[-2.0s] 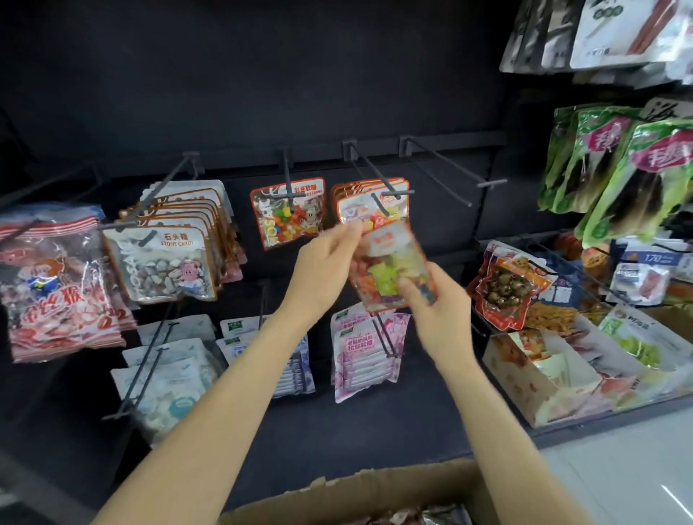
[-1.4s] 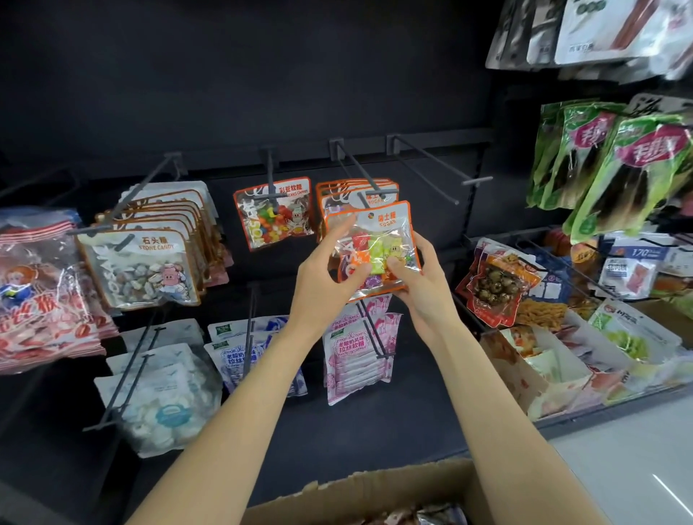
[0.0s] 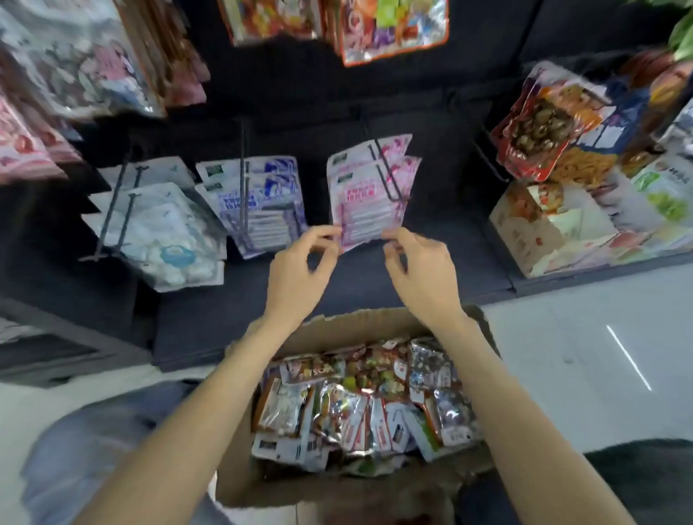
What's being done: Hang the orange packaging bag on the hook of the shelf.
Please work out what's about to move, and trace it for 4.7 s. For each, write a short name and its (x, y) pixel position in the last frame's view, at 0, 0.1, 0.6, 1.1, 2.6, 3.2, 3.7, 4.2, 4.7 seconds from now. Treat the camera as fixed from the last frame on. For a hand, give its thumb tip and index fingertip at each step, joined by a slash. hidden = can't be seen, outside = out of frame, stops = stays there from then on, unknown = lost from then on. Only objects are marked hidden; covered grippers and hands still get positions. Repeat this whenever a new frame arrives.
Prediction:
orange jelly bean bag: hidden hidden hidden hidden (329, 298) (305, 245) (233, 54) (246, 43) (258, 38)
bunch of orange jelly bean bags: (355, 420) (355, 420) (355, 420) (337, 427) (249, 277) (156, 248) (130, 112) (114, 141) (19, 132)
left hand: (334, 243)/(341, 228) (329, 321)/(336, 313) (327, 425)/(331, 390) (313, 435)/(333, 398) (322, 304)/(292, 256) (229, 229)/(242, 210) (160, 98)/(175, 99) (134, 142)/(145, 143) (46, 124)/(63, 118)
right hand: (391, 249)/(383, 235) (387, 316)/(379, 309) (406, 423)/(409, 405) (356, 436)/(394, 416) (358, 255)/(411, 172) (325, 237)/(351, 200) (257, 54)/outside (275, 39)/outside (280, 18)/outside

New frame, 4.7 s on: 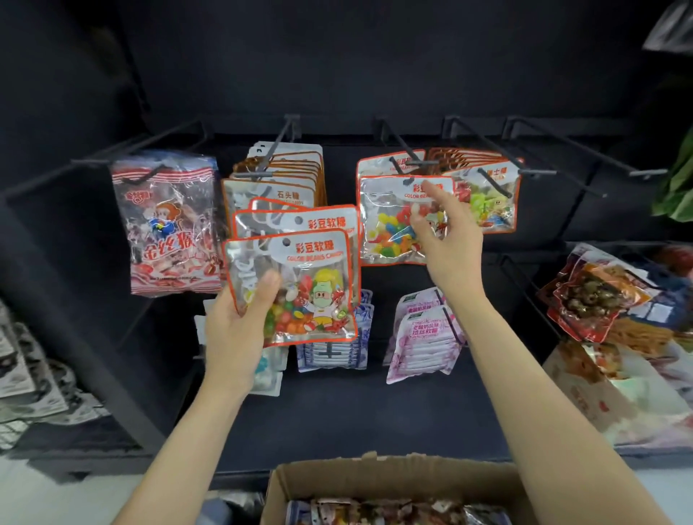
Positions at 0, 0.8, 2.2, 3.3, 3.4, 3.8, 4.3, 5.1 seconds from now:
orange jelly bean bag: (403, 221) (399, 176) hidden hidden hidden hidden hidden hidden
bunch of orange jelly bean bags: (292, 281) (402, 280) (442, 262) (425, 239) (415, 225) (401, 221) (390, 186) hidden
left hand: (280, 268)/(279, 260) (393, 278)/(382, 254) (367, 218)/(379, 227) (361, 186)/(361, 166) (369, 197)/(361, 167) (390, 229)/(377, 182) (377, 214)/(368, 172) outside/(345, 512)
right hand: (417, 210)/(426, 180) (407, 285)/(432, 254) (443, 257)/(465, 236) (432, 224)/(467, 184) (424, 212)/(460, 172) (410, 198)/(421, 177) (395, 222)/(402, 189) outside

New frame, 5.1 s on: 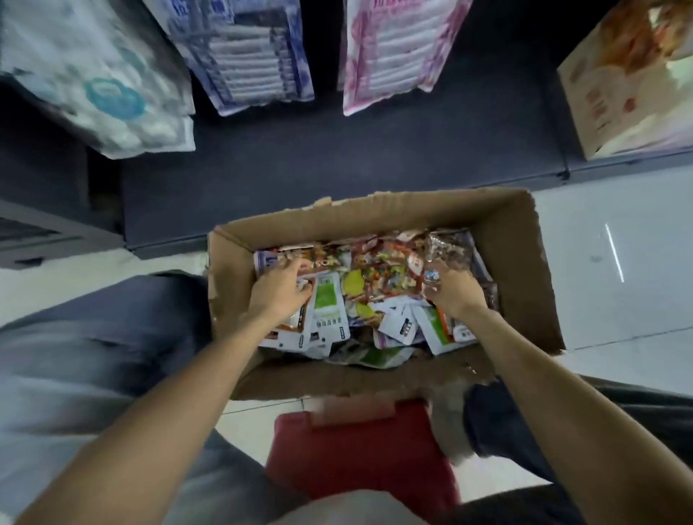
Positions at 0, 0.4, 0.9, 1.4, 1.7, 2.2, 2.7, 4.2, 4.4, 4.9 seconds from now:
orange Swiss candy bag: hidden hidden hidden hidden (359, 256) (415, 232) hidden hidden hidden hidden
orange Swiss candy bag: hidden hidden (387, 255) (371, 291) (353, 292) (380, 248) (426, 270) hidden hidden hidden
left hand: (311, 282)/(305, 259) (316, 289)/(312, 265) (331, 289)/(319, 259) (365, 281)/(365, 266) (340, 275)/(334, 268) (362, 300)/(371, 257) (348, 265)/(329, 134) unknown
right hand: (425, 286)/(428, 259) (402, 299)/(396, 245) (405, 283)/(392, 272) (387, 285)/(382, 272) (384, 269)/(404, 261) (387, 248)/(411, 227) (452, 228)/(464, 145) unknown

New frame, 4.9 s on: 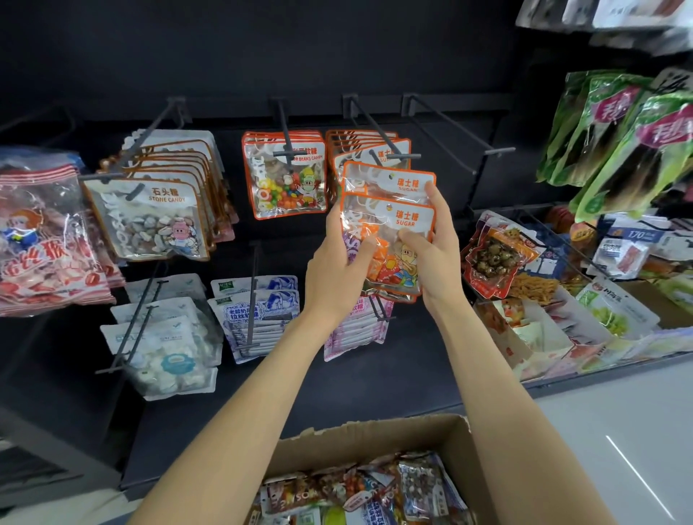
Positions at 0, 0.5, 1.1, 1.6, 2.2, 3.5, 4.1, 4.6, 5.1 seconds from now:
orange Swiss candy bag: (388, 182) (377, 192) (369, 174) (369, 174) hidden hidden hidden hidden hidden
orange Swiss candy bag: (384, 240) (362, 263) (365, 255) (384, 214) (375, 186) stops
orange jelly bean bag: hidden hidden (370, 306) (366, 278) (333, 280) (283, 213) (282, 209) (275, 168) hidden
left hand: (373, 236)/(344, 196) (346, 252)/(328, 216) (357, 250)/(331, 214) (377, 251)/(339, 201) (337, 268)/(322, 224) (286, 202)/(259, 161) (281, 199)/(261, 155) (277, 208)/(250, 151) (235, 426)/(237, 409)
right hand: (399, 232)/(424, 187) (397, 185)/(409, 168) (365, 266)/(394, 241) (390, 221)/(433, 177) (386, 192)/(390, 163) (324, 191)/(312, 165) (307, 198)/(313, 168) (296, 225)/(295, 187) (327, 446)/(314, 442)

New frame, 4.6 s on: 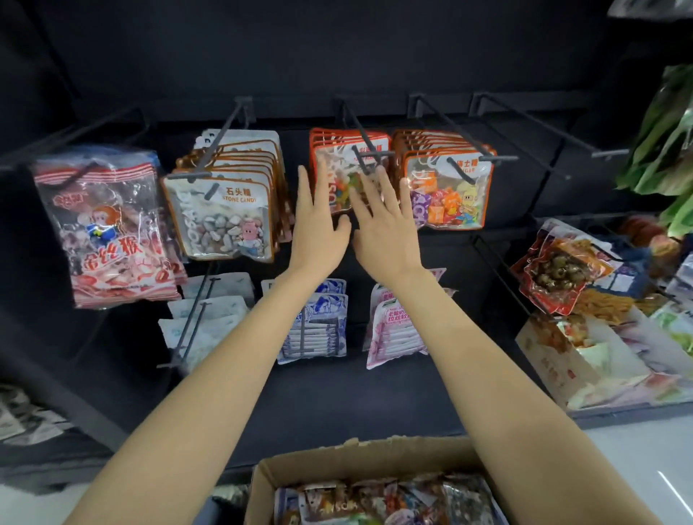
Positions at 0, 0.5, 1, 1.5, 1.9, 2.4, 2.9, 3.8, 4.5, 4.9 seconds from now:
orange jelly bean bag: hidden hidden hidden hidden hidden hidden (389, 445) (394, 392) (381, 272) (371, 210)
white and green gummy bag: hidden hidden hidden hidden (333, 523) outside outside (369, 489) (357, 380) (326, 292)
left hand: (342, 212)/(320, 154) (285, 434)/(287, 416) (252, 512)/(249, 482) (251, 508)/(249, 480) (314, 519)/(295, 468) (380, 488)/(376, 473) (372, 481)/(369, 462) (378, 414)/(359, 379) (353, 304)/(295, 233) (334, 235)/(315, 180)
right hand: (358, 230)/(359, 191) (376, 463)/(362, 457) outside/(316, 475) (355, 507)/(313, 496) (359, 503)/(345, 483) (400, 474)/(404, 446) (424, 476)/(425, 469) (386, 472)/(387, 440) (396, 280)/(424, 229) (385, 217)/(402, 176)

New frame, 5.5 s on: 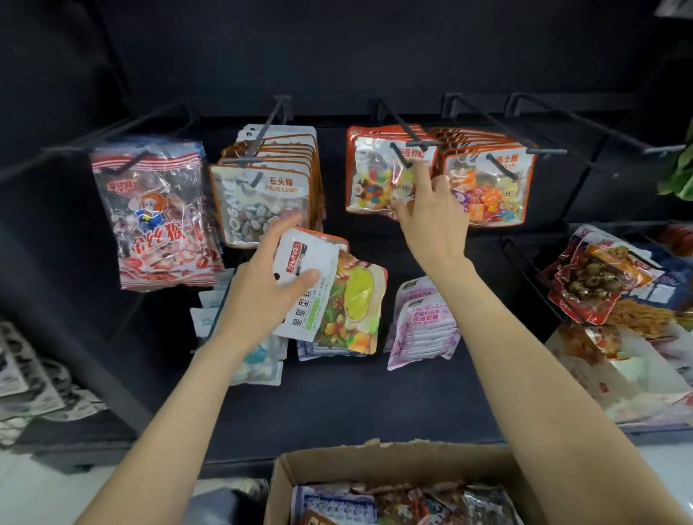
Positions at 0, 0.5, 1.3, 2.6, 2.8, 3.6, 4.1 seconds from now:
white and green gummy bag: (328, 294) (400, 330) (585, 242) (582, 182) stops
orange Swiss candy bag: (328, 237) (368, 254) (561, 255) (525, 297) (547, 272) (488, 193) (492, 188)
left hand: (317, 271)/(305, 216) (407, 299)/(383, 231) (567, 258)/(565, 215) (483, 280)/(456, 238) (526, 229)/(523, 227) (472, 144)/(466, 138) (435, 322)/(437, 297)
right hand: (399, 197)/(417, 162) (379, 333)/(396, 251) (598, 217)/(625, 183) (542, 273)/(533, 272) (553, 225)/(543, 221) (485, 198)/(503, 172) (500, 349)/(485, 323)

